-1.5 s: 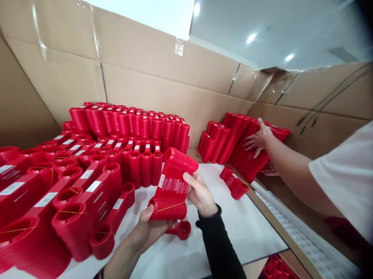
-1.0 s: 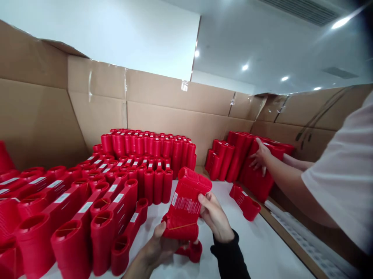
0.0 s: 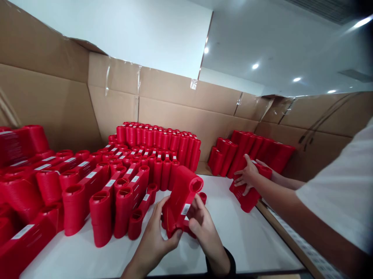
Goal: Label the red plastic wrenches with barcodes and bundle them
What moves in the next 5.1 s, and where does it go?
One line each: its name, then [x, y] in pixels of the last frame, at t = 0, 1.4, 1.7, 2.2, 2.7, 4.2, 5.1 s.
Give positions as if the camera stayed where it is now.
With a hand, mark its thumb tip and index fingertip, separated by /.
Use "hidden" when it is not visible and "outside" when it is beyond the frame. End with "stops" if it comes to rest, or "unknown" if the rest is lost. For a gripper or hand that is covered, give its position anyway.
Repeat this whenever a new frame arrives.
thick bundle of red plastic wrenches: [182, 200] [188, 202] [189, 204] [189, 202] [181, 211] [172, 225] [184, 213]
left hand: [180, 226]/[170, 196] [177, 223]/[168, 197] [180, 224]/[169, 199] [181, 223]/[169, 198] [175, 210]/[171, 192] [165, 209]/[158, 198] [171, 198]/[168, 186]
right hand: [191, 217]/[186, 188] [183, 206]/[182, 200] [191, 201]/[190, 195] [181, 210]/[179, 205] [179, 220]/[175, 214] [188, 226]/[195, 218] [201, 211]/[205, 199]

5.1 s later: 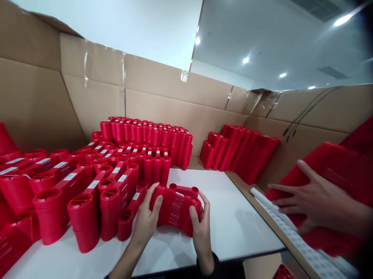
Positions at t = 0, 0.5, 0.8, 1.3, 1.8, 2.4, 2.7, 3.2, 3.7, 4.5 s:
thick bundle of red plastic wrenches: [175, 209] [189, 188] [186, 189] [184, 190] [208, 154] [227, 127] [223, 128] stops
left hand: [162, 196]/[159, 184] [180, 177]/[176, 169] [175, 179]/[171, 172] [171, 179]/[168, 173] [163, 174]/[159, 170] [164, 175]/[162, 176] [162, 177]/[162, 178] [163, 177]/[163, 178] [166, 175]/[163, 177] [180, 206]/[182, 196]
right hand: [193, 206]/[197, 194] [204, 183]/[203, 178] [203, 187]/[199, 180] [201, 189]/[200, 180] unknown

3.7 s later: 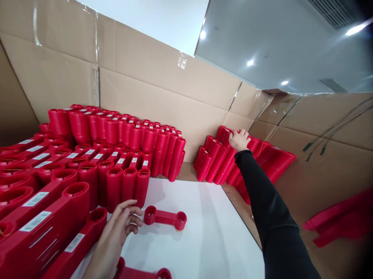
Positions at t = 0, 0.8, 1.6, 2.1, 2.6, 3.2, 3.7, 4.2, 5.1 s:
small stack of red plastic wrenches: [140, 275] [140, 275] outside outside outside outside stops
small stack of red plastic wrenches: [165, 218] [164, 221] [182, 230] [152, 235] [157, 241] stops
curled sheet of barcode labels: outside outside outside outside outside outside [317, 266] outside outside
thin rubber band: hidden hidden hidden hidden [187, 252] [186, 223] stops
left hand: [132, 206]/[133, 203] [149, 265]/[157, 239] outside/[160, 260] outside outside outside/[145, 276] [130, 271]/[134, 240] outside/[113, 265] outside
right hand: [231, 133]/[232, 132] [172, 232]/[169, 224] [191, 243]/[191, 239] [163, 245]/[161, 239] [190, 245]/[188, 241] [218, 214]/[214, 206] [311, 263]/[307, 249] outside outside

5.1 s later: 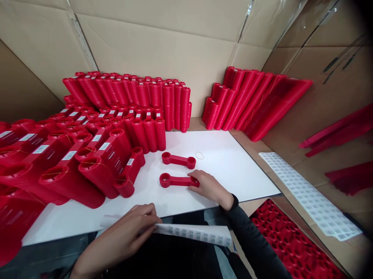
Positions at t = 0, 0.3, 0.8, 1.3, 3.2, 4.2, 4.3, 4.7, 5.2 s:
small stack of red plastic wrenches: [180, 181] [188, 183] [230, 179] [232, 188] [180, 176] [200, 179] [201, 177] [200, 177] [198, 176]
curled sheet of barcode labels: [172, 229] [183, 227] [182, 185] [183, 180] [188, 182] [184, 187] stops
left hand: [158, 226]/[159, 232] [167, 215]/[174, 221] [175, 179]/[179, 181] [179, 171]/[183, 168] [188, 171]/[174, 155] [182, 181]/[185, 183] [185, 181]/[189, 182] [189, 181]/[189, 186] [188, 181]/[189, 185]
right hand: [189, 188]/[189, 181] [200, 189]/[201, 189] [240, 189]/[239, 187] [242, 198]/[243, 198] [183, 197]/[180, 191] [203, 196]/[195, 190] [202, 195]/[195, 188] [201, 192]/[195, 186] [200, 192]/[193, 185]

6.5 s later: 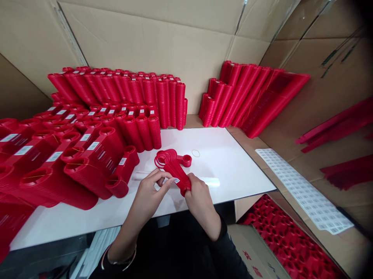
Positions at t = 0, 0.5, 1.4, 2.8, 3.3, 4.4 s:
small stack of red plastic wrenches: [175, 171] [176, 174] [176, 176] [195, 173] [193, 175] [186, 172]
left hand: [173, 178]/[173, 182] [173, 177]/[169, 167] [161, 166]/[157, 160] [174, 179]/[180, 179] [184, 182]/[185, 184] [180, 173]/[180, 175]
right hand: [190, 192]/[186, 186] [188, 194]/[184, 192] [188, 195]/[183, 191] [206, 191]/[198, 176] [203, 191]/[195, 178] [197, 189]/[189, 176]

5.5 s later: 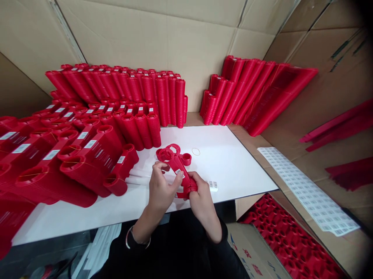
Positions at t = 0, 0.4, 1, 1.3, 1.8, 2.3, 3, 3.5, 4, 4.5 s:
small stack of red plastic wrenches: [178, 170] [176, 175] [194, 172] [194, 173] [194, 172] [187, 172] [186, 172] [184, 174] [182, 175] [191, 172]
curled sheet of barcode labels: [171, 181] [171, 181] [179, 182] [177, 182] [174, 178] stops
left hand: [177, 171]/[167, 167] [167, 163]/[153, 153] [177, 178]/[184, 173] [188, 179]/[190, 183] [185, 173]/[185, 177] [184, 172]/[185, 176] [183, 172]/[184, 177] [185, 174]/[182, 171] [169, 161]/[167, 154] [169, 171]/[169, 164]
right hand: [191, 192]/[181, 179] [190, 194]/[179, 181] [205, 192]/[196, 178] [205, 193]/[195, 180] [203, 189]/[194, 178] [198, 189]/[189, 178] [197, 190]/[188, 179] [196, 193]/[187, 181] [194, 194]/[184, 182] [203, 193]/[193, 177]

